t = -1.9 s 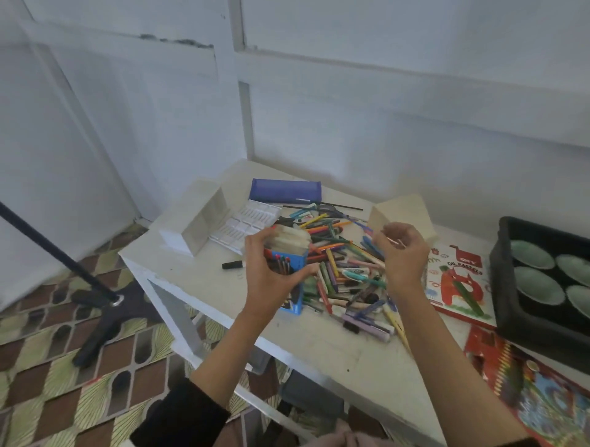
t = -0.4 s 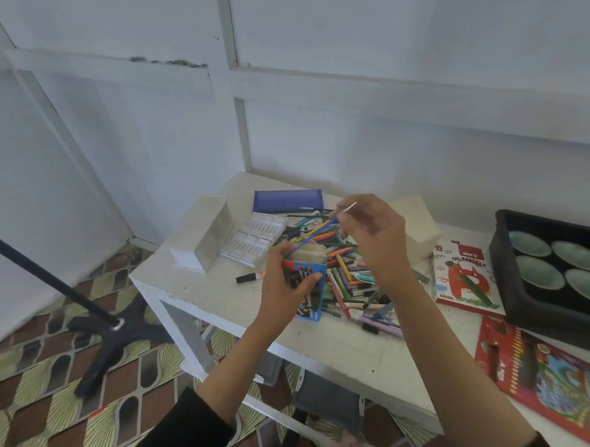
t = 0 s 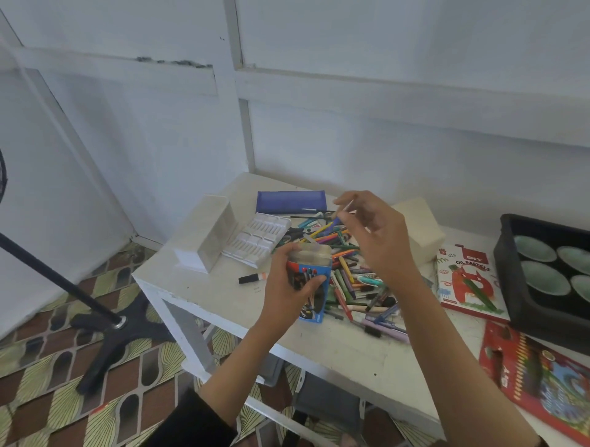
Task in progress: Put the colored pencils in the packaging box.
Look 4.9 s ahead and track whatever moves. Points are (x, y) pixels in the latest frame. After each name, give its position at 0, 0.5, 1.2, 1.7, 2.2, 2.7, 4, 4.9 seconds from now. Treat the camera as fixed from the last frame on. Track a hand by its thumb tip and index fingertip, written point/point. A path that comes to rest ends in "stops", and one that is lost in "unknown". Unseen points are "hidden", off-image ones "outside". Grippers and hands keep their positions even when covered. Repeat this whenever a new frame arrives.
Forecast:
blue and red pencil box: (311, 288) (310, 288) (307, 281) (309, 282) (310, 282) (309, 283) (387, 306) outside
thin blue pencil: (332, 224) (322, 253) hidden hidden hidden hidden hidden hidden
left hand: (321, 275)/(303, 248) (319, 272)/(301, 246) (299, 250)/(286, 229) (306, 250)/(302, 227) (306, 248)/(304, 231) (305, 250)/(306, 235) (351, 303)/(361, 290) outside
right hand: (340, 209)/(337, 202) (323, 241)/(320, 225) (319, 247)/(315, 234) (315, 249)/(311, 237) (312, 247)/(307, 243) (310, 248)/(306, 245) (427, 310)/(455, 290) outside

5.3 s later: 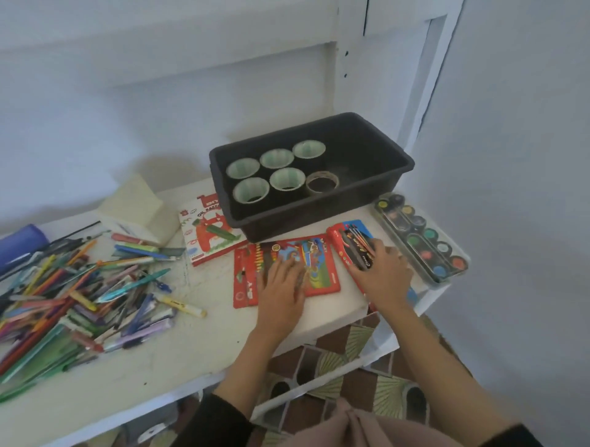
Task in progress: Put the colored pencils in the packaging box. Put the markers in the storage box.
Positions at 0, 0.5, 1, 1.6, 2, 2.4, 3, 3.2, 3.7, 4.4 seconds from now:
blue and red pencil box: (369, 261) (361, 248) (357, 245) stops
red colored pencil package: (286, 270) (281, 270) (278, 272) (269, 272) stops
white ridged plastic tray: outside outside outside outside outside outside (95, 222) (187, 219) (211, 226) (217, 227)
left hand: (303, 281)/(301, 260) (292, 281)/(291, 265) (278, 284)/(282, 273) outside outside outside outside (64, 309)/(63, 290) (81, 291)/(78, 273) outside
right hand: (349, 260)/(370, 242) (342, 253)/(352, 235) (324, 262)/(323, 242) (111, 330)/(99, 328) outside outside (71, 269)/(67, 244) (166, 252)/(165, 233) (194, 261)/(178, 250) outside

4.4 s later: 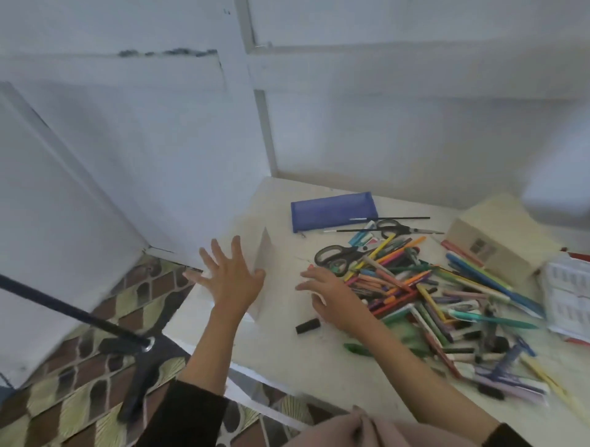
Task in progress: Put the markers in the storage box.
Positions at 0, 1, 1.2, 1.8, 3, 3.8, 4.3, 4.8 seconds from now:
translucent compartment storage box: (242, 265) (258, 238) (258, 240) (258, 246) stops
yellow highlighter: (556, 387) (556, 387) (556, 387) (556, 387) outside (349, 194) (259, 219) (246, 239)
lilac highlighter: (509, 388) (509, 388) (509, 388) hidden (538, 371) (311, 209) (226, 242) (238, 244)
left hand: (259, 268)/(235, 236) (258, 249)/(231, 227) (260, 254)/(227, 230) (341, 293)/(346, 283) (566, 360)/(554, 351) (311, 216)/(314, 205) (239, 245)/(235, 228) (243, 249)/(246, 236)
right hand: (319, 297)/(300, 290) (281, 275)/(272, 241) (294, 284)/(276, 250) (440, 291)/(417, 278) outside (352, 180)/(342, 180) (260, 220)/(248, 216) (248, 243)/(238, 230)

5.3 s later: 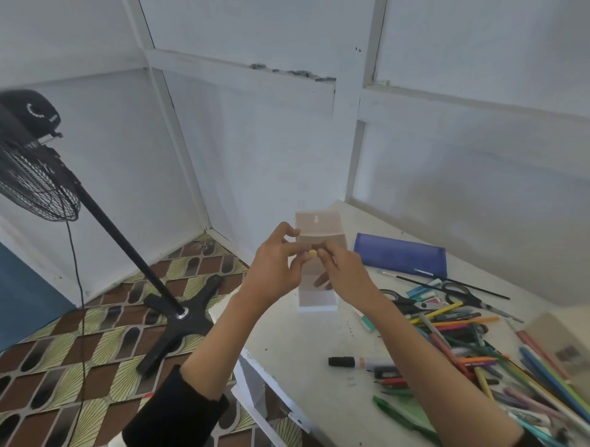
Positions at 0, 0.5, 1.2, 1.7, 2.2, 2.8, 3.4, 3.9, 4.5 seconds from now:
purple and white marker: hidden hidden hidden outside outside outside outside outside (532, 395)
peach and white marker: hidden hidden hidden hidden hidden hidden outside (500, 431) (457, 346)
left hand: (308, 253)/(315, 250) (315, 256)/(315, 250) (454, 346)/(466, 355) outside outside outside outside (502, 426)/(492, 435) (452, 350)/(460, 353)
right hand: (320, 248)/(310, 251) (319, 259)/(313, 244) (573, 440)/(557, 406) outside outside outside outside outside (569, 400)/(565, 372)

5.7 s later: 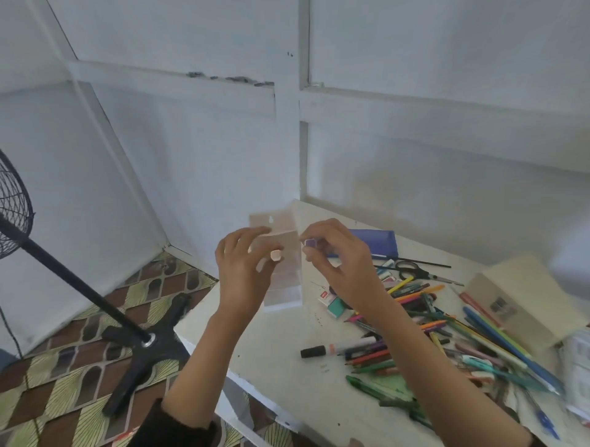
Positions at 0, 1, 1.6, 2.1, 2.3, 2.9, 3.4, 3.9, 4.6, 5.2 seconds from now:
purple and white marker: (311, 243) (281, 254) stops
orange highlighter: hidden hidden hidden hidden hidden (468, 373) (468, 373) (465, 372) (575, 377) (588, 376)
lime green marker: (510, 336) (510, 336) (510, 336) (510, 336) (510, 336) (510, 336) (510, 336) (510, 336) (519, 336) (527, 337)
left hand: (276, 255)/(278, 245) (270, 250)/(279, 248) (269, 252)/(275, 242) (348, 285)/(361, 289) (405, 323)/(416, 331) (464, 354)/(462, 352) (468, 351)/(467, 348) (458, 359)/(459, 348) (519, 349)/(537, 345) (523, 336)/(527, 334)
right hand: (307, 243)/(303, 240) (281, 253)/(275, 245) (283, 259)/(277, 243) (405, 316)/(390, 292) (488, 363)/(471, 348) (512, 386)/(508, 380) (485, 369)/(492, 366) (466, 370)/(485, 364) outside outside

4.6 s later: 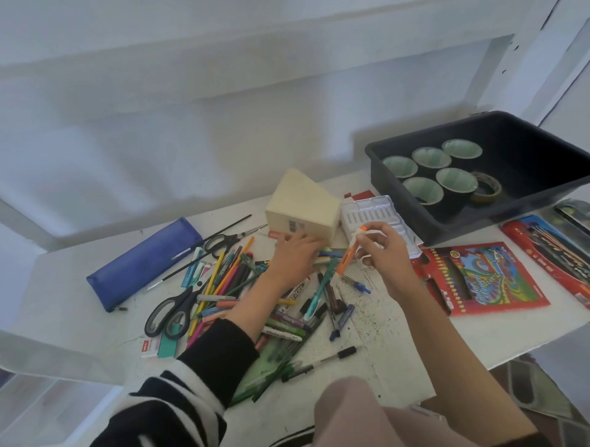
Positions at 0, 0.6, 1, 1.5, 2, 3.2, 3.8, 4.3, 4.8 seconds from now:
orange highlighter: (350, 251) (354, 246) (296, 254) (46, 353) outside outside stops
lime green marker: (314, 245) (316, 243) (247, 270) outside outside outside outside stops
coral pink marker: (287, 239) (287, 239) (287, 239) (287, 239) (287, 239) (287, 239) (281, 238) (277, 237) (277, 246)
left hand: (319, 253)/(327, 240) (313, 245)/(316, 241) (258, 260)/(244, 252) outside outside outside (172, 335)/(180, 334) (182, 272)/(186, 279) (184, 282)/(184, 277)
right hand: (357, 235)/(360, 231) (364, 228)/(363, 224) (305, 226)/(297, 220) (65, 307)/(45, 318) outside (19, 396)/outside (277, 252)/(267, 241) (292, 239)/(292, 241) (283, 244)/(283, 244)

